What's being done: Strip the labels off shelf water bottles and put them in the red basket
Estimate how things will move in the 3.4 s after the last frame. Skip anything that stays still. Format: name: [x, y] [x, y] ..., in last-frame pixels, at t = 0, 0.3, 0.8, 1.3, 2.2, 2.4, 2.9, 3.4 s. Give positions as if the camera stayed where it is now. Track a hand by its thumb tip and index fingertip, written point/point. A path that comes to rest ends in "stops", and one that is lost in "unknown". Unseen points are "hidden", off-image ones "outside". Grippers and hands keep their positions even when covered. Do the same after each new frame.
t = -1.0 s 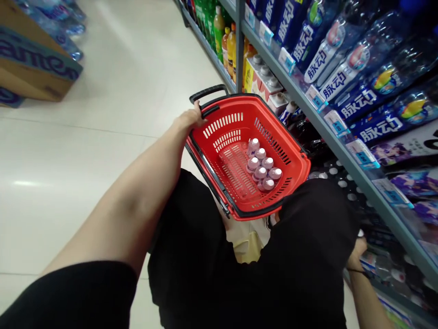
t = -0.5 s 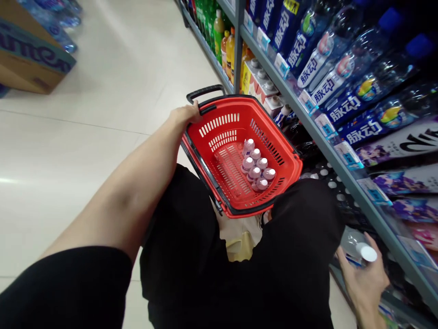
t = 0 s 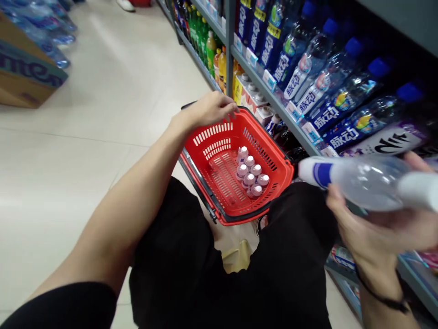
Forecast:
white-capped water bottle: [315, 201] [247, 102] [228, 111] [234, 101] [239, 115] [240, 114] [239, 116] [235, 128]
left hand: [236, 107]/[234, 116] [264, 104]/[268, 112] [264, 154]/[262, 131] [271, 149]/[270, 124] [270, 152]/[274, 125] [271, 152]/[275, 126] [271, 144]/[269, 125] [257, 112]/[250, 129]

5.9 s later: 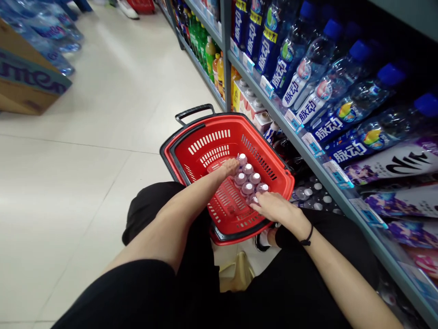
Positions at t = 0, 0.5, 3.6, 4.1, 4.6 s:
red shopping basket: [227, 175] [222, 174] hidden [216, 176] [216, 176]
white-capped water bottle: hidden hidden [394, 287] [251, 127] [233, 124]
left hand: [242, 173]/[241, 168] [217, 132]/[215, 132] unknown
right hand: [251, 204]/[257, 201] [244, 204]/[250, 202] [369, 284]/[437, 302] [244, 122]/[274, 102] [202, 162]/[219, 148]

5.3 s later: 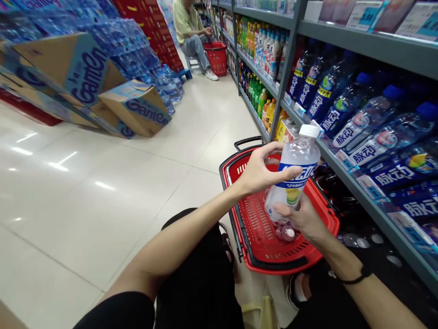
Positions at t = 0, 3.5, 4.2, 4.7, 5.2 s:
white-capped water bottle: [293, 175] [363, 182] [401, 188] [406, 204] [371, 216]
left hand: [305, 173]/[295, 154] [311, 171]/[307, 161] [296, 153]/[293, 163] [312, 173]/[298, 167] [316, 189]/[308, 172]

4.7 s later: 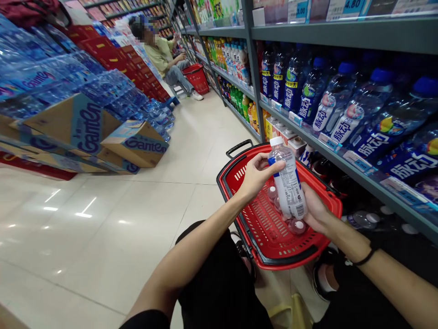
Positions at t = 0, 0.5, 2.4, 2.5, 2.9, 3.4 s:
white-capped water bottle: [287, 179] [292, 189] [269, 176] [269, 175] stops
left hand: [285, 164]/[277, 160] [295, 177]/[288, 163] [271, 171]/[266, 169] [271, 170]/[266, 168] [273, 173]/[269, 170] unknown
right hand: [293, 185]/[279, 187] [301, 188]/[291, 195] [285, 222]/[282, 222] stops

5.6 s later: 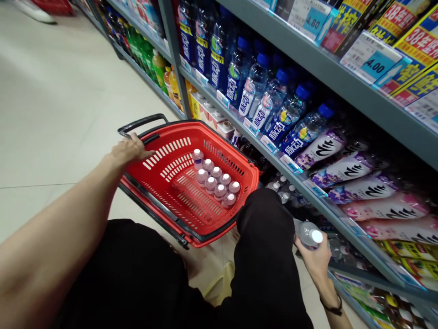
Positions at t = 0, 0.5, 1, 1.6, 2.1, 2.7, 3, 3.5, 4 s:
red shopping basket: [190, 181] [174, 190] stops
white-capped water bottle: [307, 234] [286, 167] [186, 144] [195, 156] [206, 163] [214, 162] [211, 159] [226, 162] [231, 165]
left hand: [169, 154]/[130, 135] [210, 119]/[221, 123] [181, 132]/[182, 118] [176, 122]/[193, 131] [214, 158]/[207, 148] [224, 169]/[217, 139] [210, 158]/[207, 129] [214, 154]/[223, 138] [232, 177]/[221, 142]
right hand: [296, 232]/[311, 226] [269, 179]/[285, 166] [201, 158]/[196, 152] [200, 178]/[199, 179] [202, 189]/[208, 176] [208, 187]/[216, 169] [220, 169]/[214, 170] [239, 161]/[214, 186] [241, 164]/[231, 171]

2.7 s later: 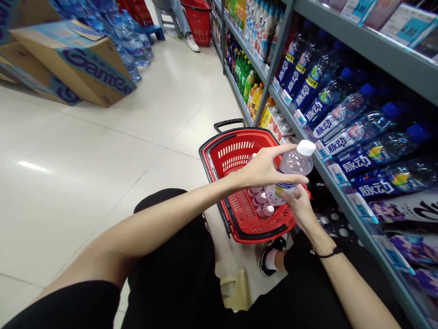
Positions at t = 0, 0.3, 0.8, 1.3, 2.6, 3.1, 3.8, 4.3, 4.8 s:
white-capped water bottle: [290, 174] [291, 171] [307, 179] [304, 182] [302, 190] [285, 175] [283, 171] [276, 174] [285, 173]
left hand: [307, 185]/[303, 156] [302, 172]/[300, 145] [310, 170]/[313, 158] [312, 196]/[309, 160] [307, 211]/[306, 177] [287, 150]/[280, 163] [275, 144]/[286, 153] [271, 132]/[301, 149] [272, 123]/[295, 138]
right hand: [275, 193]/[281, 179] [295, 183]/[282, 180] [316, 182]/[281, 195] [309, 184]/[293, 187] [301, 190]/[292, 187] [300, 186]/[278, 184] [298, 184]/[283, 178] [294, 180]/[276, 179] [294, 174]/[268, 178]

